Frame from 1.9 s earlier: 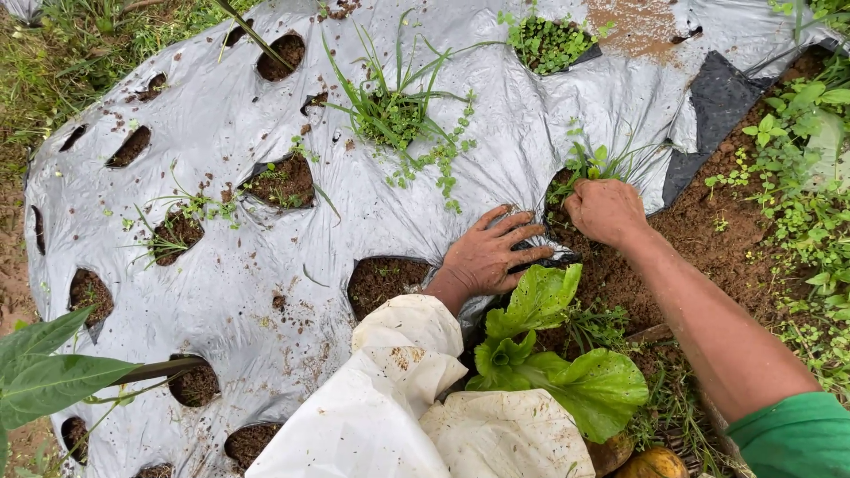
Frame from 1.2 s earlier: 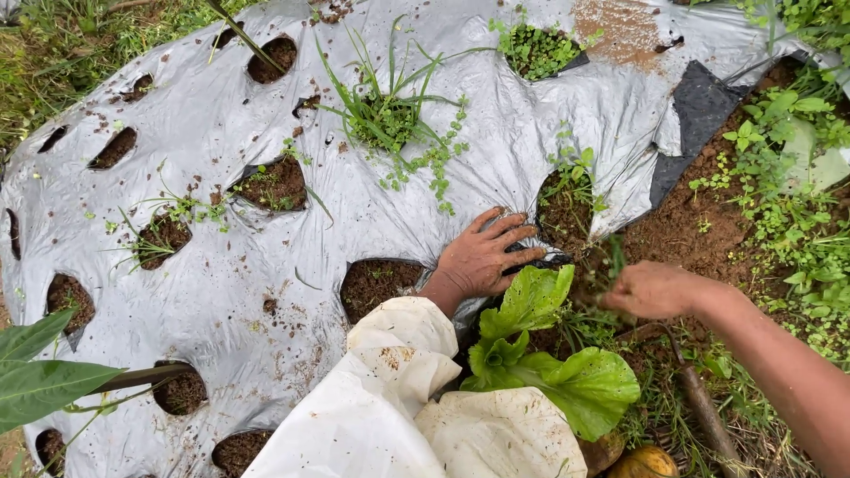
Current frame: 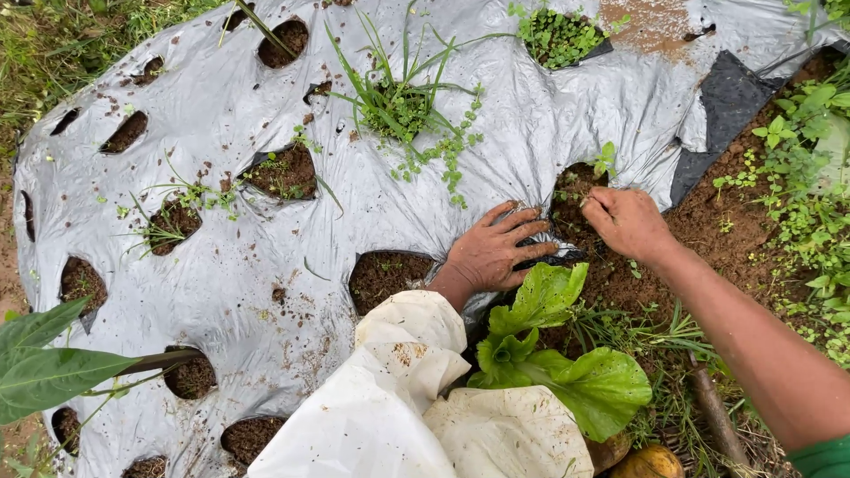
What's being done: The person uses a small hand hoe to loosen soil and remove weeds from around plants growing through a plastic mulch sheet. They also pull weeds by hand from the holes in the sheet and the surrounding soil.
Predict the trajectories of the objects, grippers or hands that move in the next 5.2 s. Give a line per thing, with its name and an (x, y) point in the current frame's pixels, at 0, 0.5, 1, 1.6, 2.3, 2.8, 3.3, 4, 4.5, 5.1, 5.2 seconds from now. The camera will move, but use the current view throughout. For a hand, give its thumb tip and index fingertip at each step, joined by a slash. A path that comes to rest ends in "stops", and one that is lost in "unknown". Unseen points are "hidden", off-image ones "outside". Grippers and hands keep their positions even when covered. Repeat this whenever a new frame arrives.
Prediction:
small broad-leaved seedling: (606, 161) (606, 161) (606, 161) (580, 168) (576, 182) (570, 170) (593, 158) (625, 195) (602, 263) hidden hidden
right hand: (589, 199)/(598, 219) (579, 213)/(599, 184) (588, 247)/(584, 241) (590, 179)/(590, 174) (579, 192)/(579, 184) (571, 181)/(579, 163) (592, 172)/(594, 162) (612, 207)/(612, 197) (590, 277)/(596, 264) (629, 333)/(634, 331) (640, 300)/(641, 287)

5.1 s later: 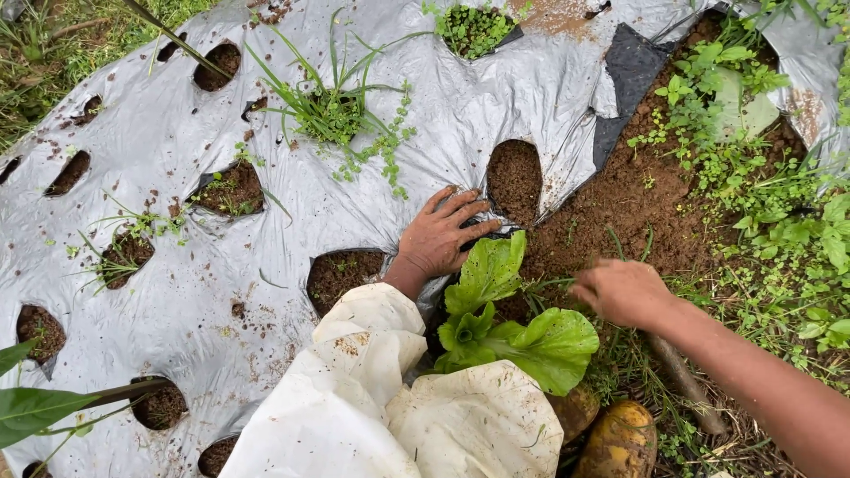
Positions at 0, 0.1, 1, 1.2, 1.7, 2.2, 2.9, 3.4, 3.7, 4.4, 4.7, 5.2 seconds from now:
small grassy weed tuft: (616, 294) (616, 294) (616, 294) (616, 294) (626, 285) (639, 275) (700, 298) hidden hidden hidden hidden hidden
thin grass sprig: (542, 283) (542, 283) (523, 280) (527, 291) (613, 256) hidden hidden hidden hidden hidden hidden hidden
left hand: (470, 247)/(500, 223) (469, 247)/(499, 224) (476, 246)/(498, 224) (470, 246)/(499, 223) (472, 246)/(499, 222) (474, 244)/(499, 224) (469, 242)/(500, 224) (464, 272)/(471, 250) (378, 244)/(381, 218) (357, 165)/(325, 130) (351, 161)/(328, 132) (350, 161)/(330, 136)
right hand: (578, 294)/(585, 292) (583, 260)/(584, 249) (521, 300)/(532, 296) (528, 301)/(543, 304) (596, 265)/(608, 246) (620, 313)/(610, 286) (593, 299)/(590, 280) (674, 268)/(637, 242) (592, 261)/(588, 234) (369, 162)/(366, 119) (382, 146)/(393, 133) (387, 138)/(404, 150)

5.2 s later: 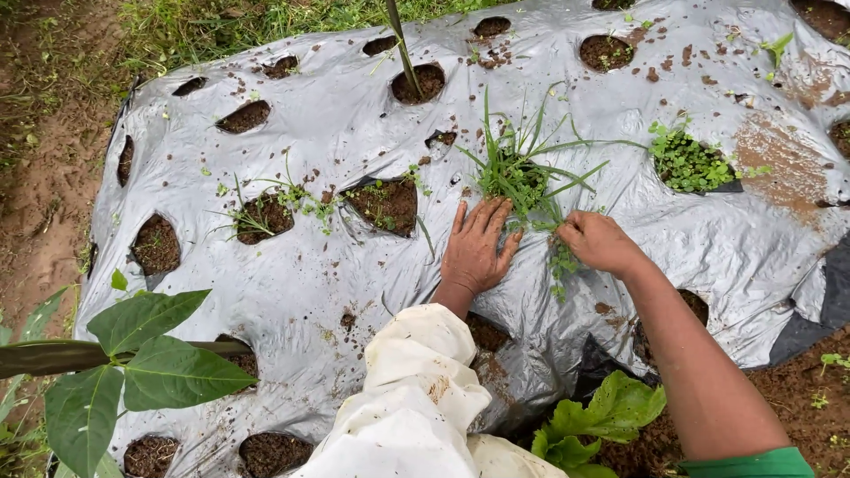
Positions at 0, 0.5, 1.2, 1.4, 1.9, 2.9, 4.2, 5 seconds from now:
trailing small-leaved weed: (559, 247) (560, 239) (624, 231) (651, 232) hidden hidden hidden hidden
left hand: (520, 235)/(510, 202) (524, 242)/(512, 205) (522, 242)/(523, 224) (520, 244)/(522, 226) (522, 243)/(521, 230) (523, 244)/(517, 234) (523, 243)/(520, 226) (519, 240)/(513, 223)
right hand: (563, 228)/(568, 243) (562, 230)/(572, 231) (652, 225)/(645, 226) (671, 216)/(673, 214) (541, 202)/(545, 198) (544, 203)/(542, 195) (569, 176)/(582, 197) (562, 175)/(580, 184)

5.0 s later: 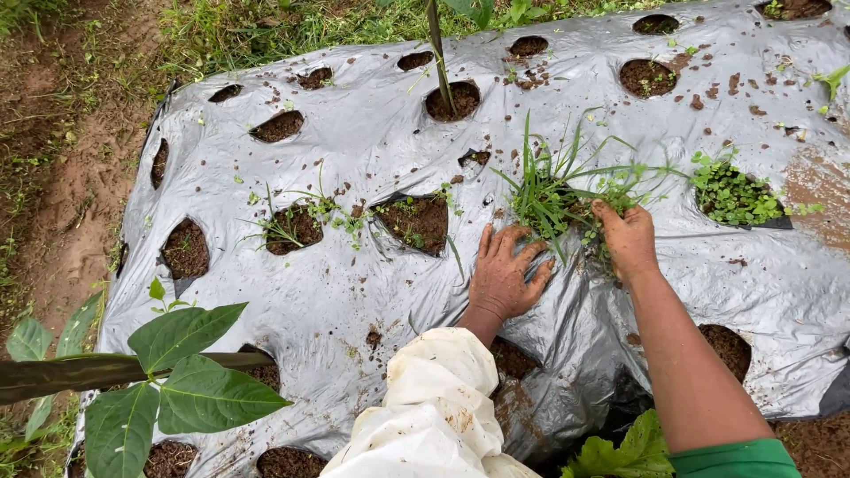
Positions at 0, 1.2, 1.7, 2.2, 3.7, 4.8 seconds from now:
right hand: (595, 197)/(613, 206) (561, 231)/(571, 242) (577, 234)/(585, 222) (581, 216)/(597, 221) (543, 233)/(552, 232) (542, 226)/(556, 229)

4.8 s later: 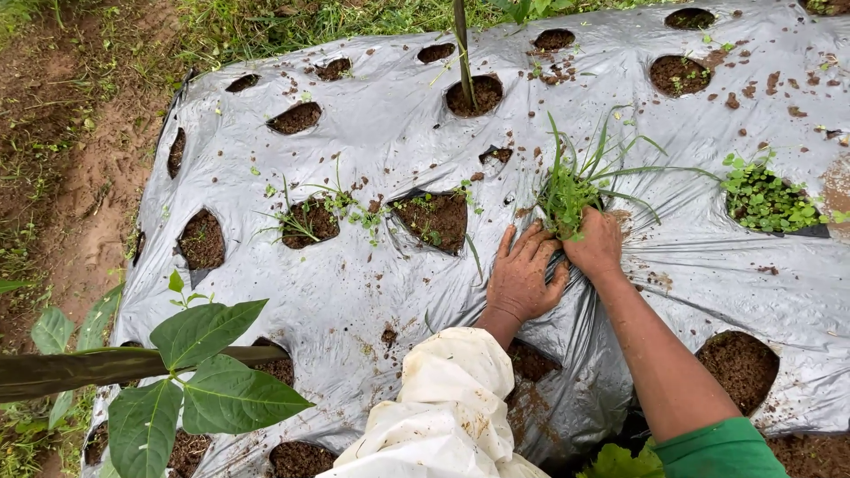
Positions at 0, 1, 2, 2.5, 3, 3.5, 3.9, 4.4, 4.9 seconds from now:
large clump of grass and leafy weeds: (568, 195) (571, 193) (572, 185) (634, 189) (566, 198) (555, 202) (550, 210) (558, 196) (549, 202)
right hand: (563, 226)/(577, 229) (586, 223)/(593, 214) (577, 224)/(589, 214) (591, 207)/(611, 196) (561, 226)/(578, 228) (568, 228)/(566, 206) (573, 230)/(553, 201) (566, 225)/(568, 222) (562, 224)/(571, 192)

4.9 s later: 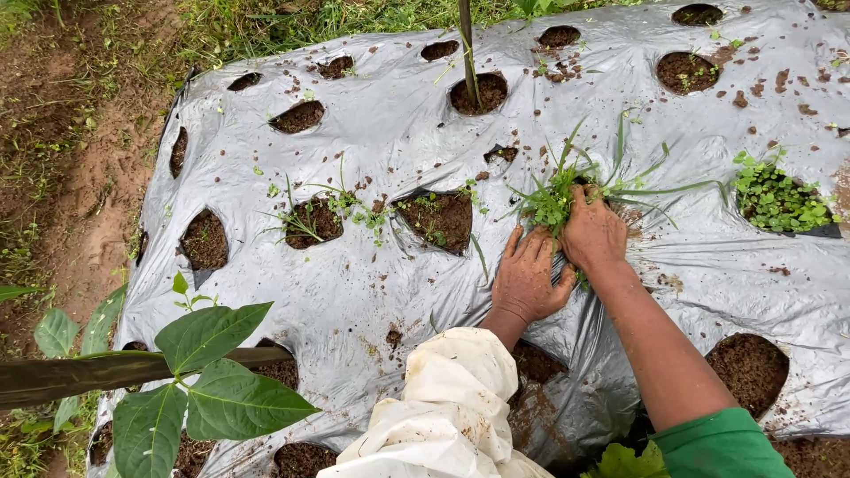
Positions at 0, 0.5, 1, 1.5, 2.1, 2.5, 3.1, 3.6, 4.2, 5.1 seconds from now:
large clump of grass and leafy weeds: (554, 200) (544, 203) (553, 193) (604, 183) (573, 175) (593, 177) (570, 176) (566, 197) (593, 182) (568, 189)
right hand: (567, 223)/(577, 190) (569, 215)/(568, 202) (557, 226)/(562, 231) (574, 198)/(580, 211) (559, 209)/(567, 203) (577, 192)/(584, 202) (568, 211)/(582, 193) (582, 225)/(588, 218) (589, 201)/(610, 202) (563, 221)/(586, 212)

